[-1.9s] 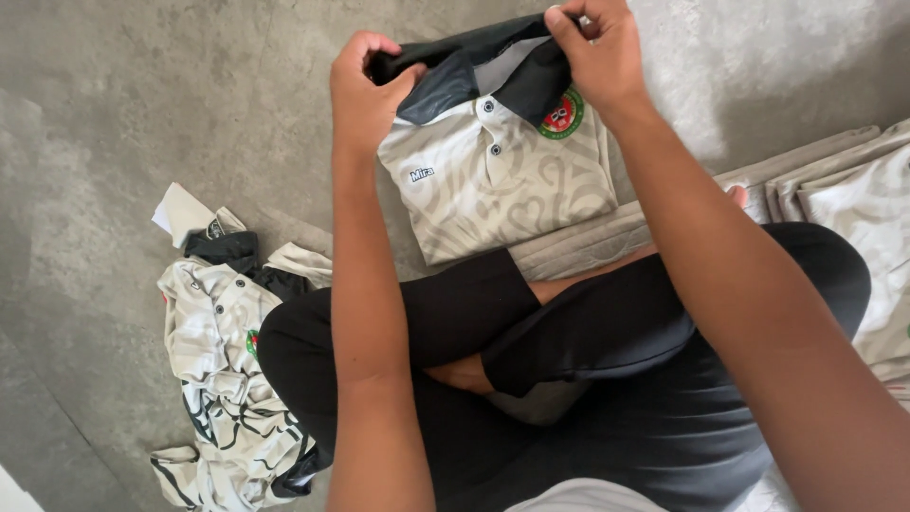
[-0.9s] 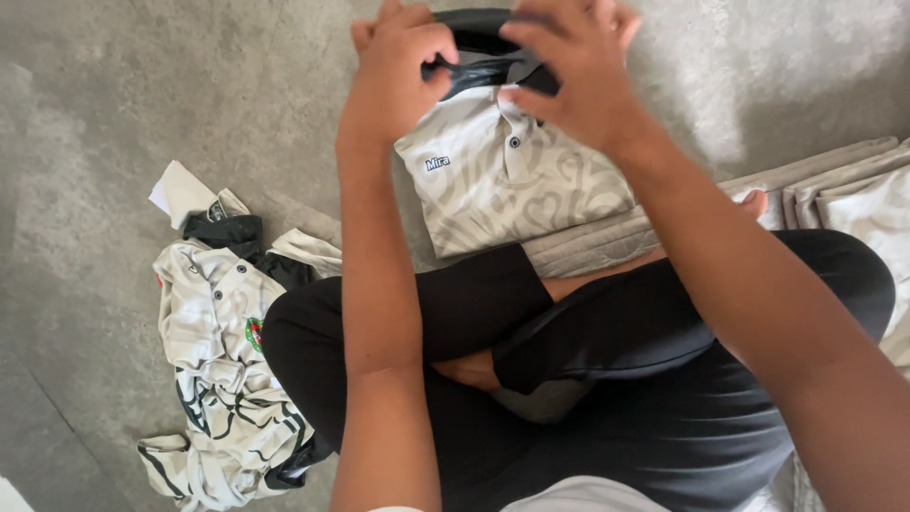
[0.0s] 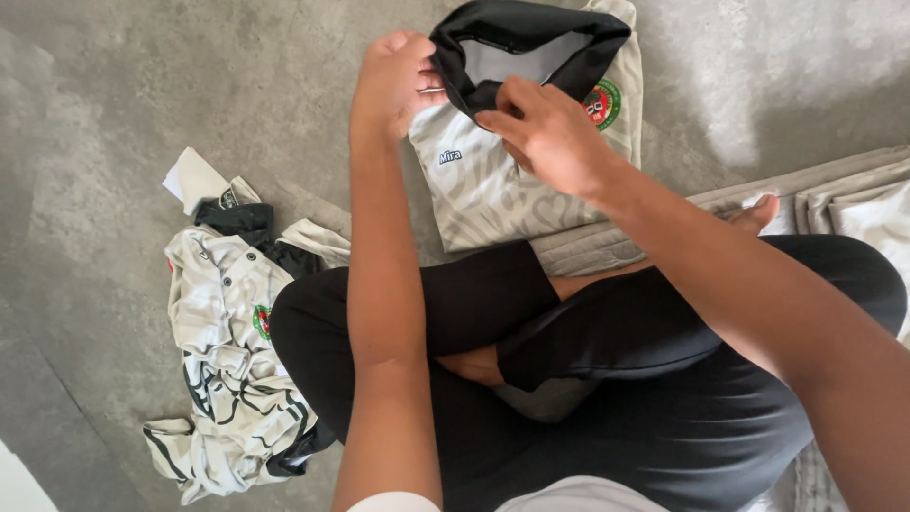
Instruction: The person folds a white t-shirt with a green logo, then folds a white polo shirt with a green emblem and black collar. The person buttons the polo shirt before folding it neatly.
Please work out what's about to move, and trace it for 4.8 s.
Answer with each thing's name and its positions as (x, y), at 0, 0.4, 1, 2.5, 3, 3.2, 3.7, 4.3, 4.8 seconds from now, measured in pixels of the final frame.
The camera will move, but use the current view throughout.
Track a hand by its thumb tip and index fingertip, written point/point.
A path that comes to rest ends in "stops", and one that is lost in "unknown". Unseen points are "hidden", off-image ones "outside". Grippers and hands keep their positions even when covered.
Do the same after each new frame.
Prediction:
left hand: (433, 52)/(437, 54) (426, 49)/(420, 48) (422, 21)/(420, 19) unknown
right hand: (526, 118)/(492, 118) (510, 122)/(489, 114) (518, 85)/(519, 85) (599, 23)/(601, 25) (552, 87)/(546, 58) (548, 98)/(544, 53) (548, 74)/(541, 28) (561, 63)/(559, 20) (538, 75)/(536, 23)

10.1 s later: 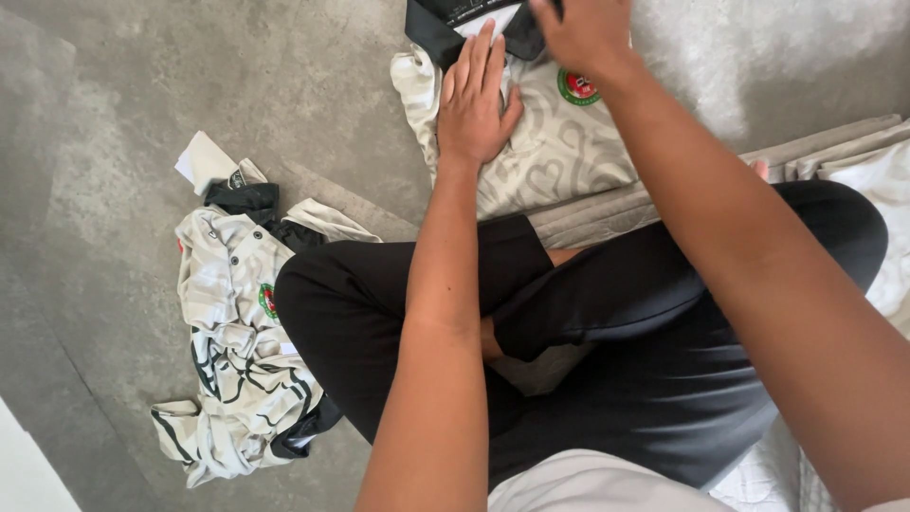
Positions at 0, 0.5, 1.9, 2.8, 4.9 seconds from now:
left hand: (514, 88)/(503, 39) (513, 88)/(508, 43) (438, 52)/outside (397, 47)/(386, 8) (502, 44)/(489, 32)

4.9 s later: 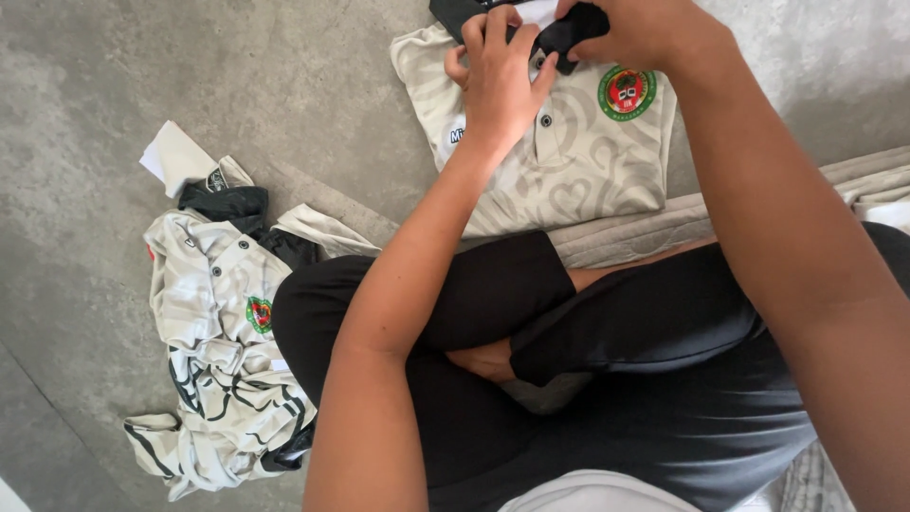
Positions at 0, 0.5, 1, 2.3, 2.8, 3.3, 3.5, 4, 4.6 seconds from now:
white polo shirt with black collar and green emblem: (546, 122) (546, 124) (547, 124) (545, 125) (536, 126) (532, 121) (536, 124) (534, 147) (524, 156)
left hand: (548, 51)/(535, 37) (553, 49)/(541, 35) (541, 43)/(544, 51) (539, 40)/(525, 22) (551, 58)/(528, 52) (403, 58)/(339, 51) (441, 105)/(408, 125) (443, 148)/(434, 156) (459, 143)/(420, 80)

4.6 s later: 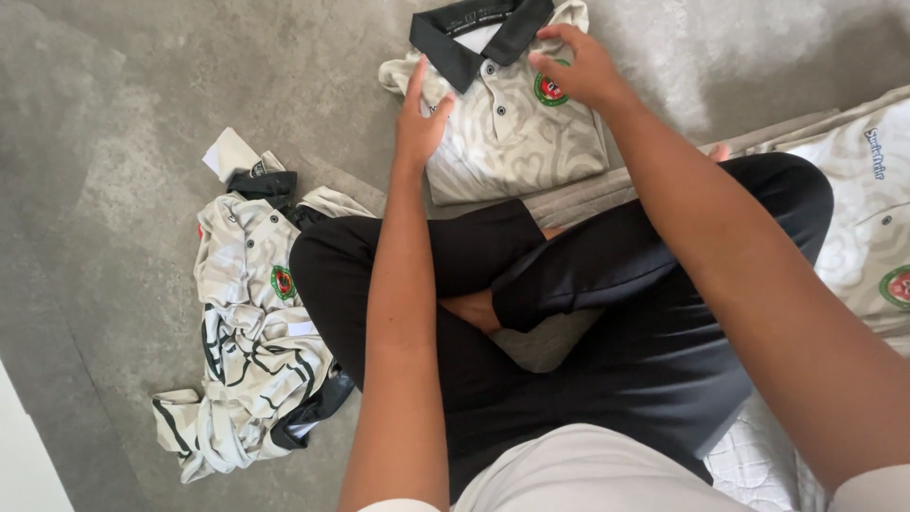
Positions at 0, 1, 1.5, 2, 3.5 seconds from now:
white polo shirt with black collar and green emblem: (500, 111) (497, 100) (577, 54) (675, 54) (577, 69)
left hand: (449, 98)/(419, 53) (443, 91)/(440, 59) (522, 21)/outside outside outside/(454, 20)
right hand: (535, 59)/(538, 39) (541, 42)/(540, 16) unknown

